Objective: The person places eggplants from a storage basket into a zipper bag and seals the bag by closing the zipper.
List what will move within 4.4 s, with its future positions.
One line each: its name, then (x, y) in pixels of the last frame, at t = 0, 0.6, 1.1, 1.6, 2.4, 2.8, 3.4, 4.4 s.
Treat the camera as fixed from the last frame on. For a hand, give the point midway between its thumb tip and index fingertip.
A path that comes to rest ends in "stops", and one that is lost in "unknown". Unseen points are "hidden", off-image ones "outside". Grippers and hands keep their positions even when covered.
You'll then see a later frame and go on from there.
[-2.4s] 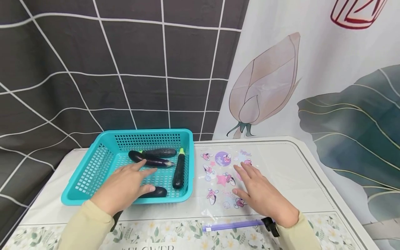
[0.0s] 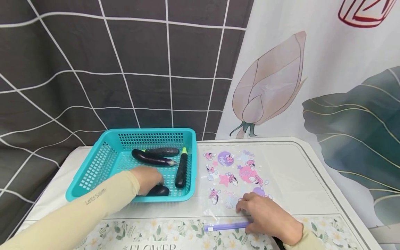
plump dark purple eggplant: (152, 190) (152, 191) (152, 190) (148, 179) (137, 174) (140, 169) (140, 163) (151, 165)
left hand: (156, 191) (159, 193) (157, 193) (160, 179) (152, 164) (149, 158) (142, 154) (145, 161)
right hand: (245, 224) (244, 225) (246, 225) (246, 216) (246, 208) (248, 205) (246, 204) (245, 201)

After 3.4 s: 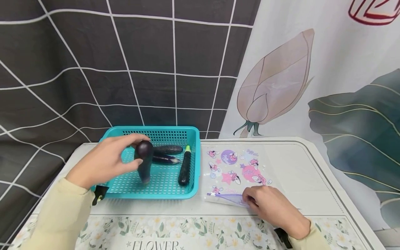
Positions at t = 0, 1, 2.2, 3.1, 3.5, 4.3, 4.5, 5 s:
plump dark purple eggplant: (144, 160) (156, 163) (171, 170) (195, 182) (204, 186) (213, 192) (215, 192) (217, 192)
left hand: (147, 151) (150, 158) (160, 172) (187, 186) (196, 190) (209, 195) (212, 195) (214, 195)
right hand: (249, 203) (248, 200) (247, 197) (245, 197) (246, 197) (245, 197) (245, 196) (243, 194)

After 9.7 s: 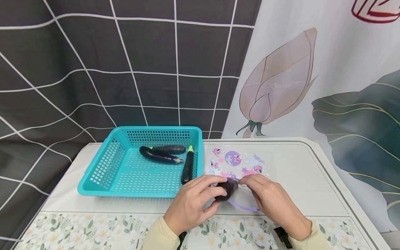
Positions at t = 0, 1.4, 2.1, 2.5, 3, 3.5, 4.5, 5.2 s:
plump dark purple eggplant: (228, 188) (229, 188) (230, 187) (232, 187) (234, 187) (237, 187) stops
left hand: (225, 198) (226, 199) (228, 199) (229, 198) (232, 200) (234, 201) stops

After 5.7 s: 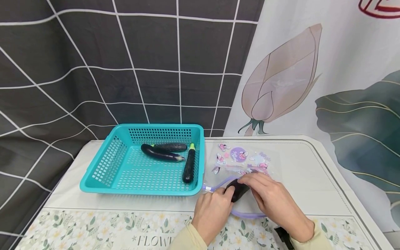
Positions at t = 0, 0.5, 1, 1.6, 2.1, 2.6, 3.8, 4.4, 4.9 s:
left hand: (236, 197) (235, 196) (239, 200) (237, 199) (232, 196) (225, 190) (202, 177) (193, 169) (187, 164)

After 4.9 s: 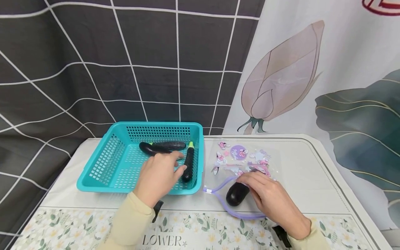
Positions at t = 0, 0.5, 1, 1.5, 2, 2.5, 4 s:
left hand: (187, 163) (186, 160) (186, 157) (186, 160) (185, 165) (186, 169) (191, 176)

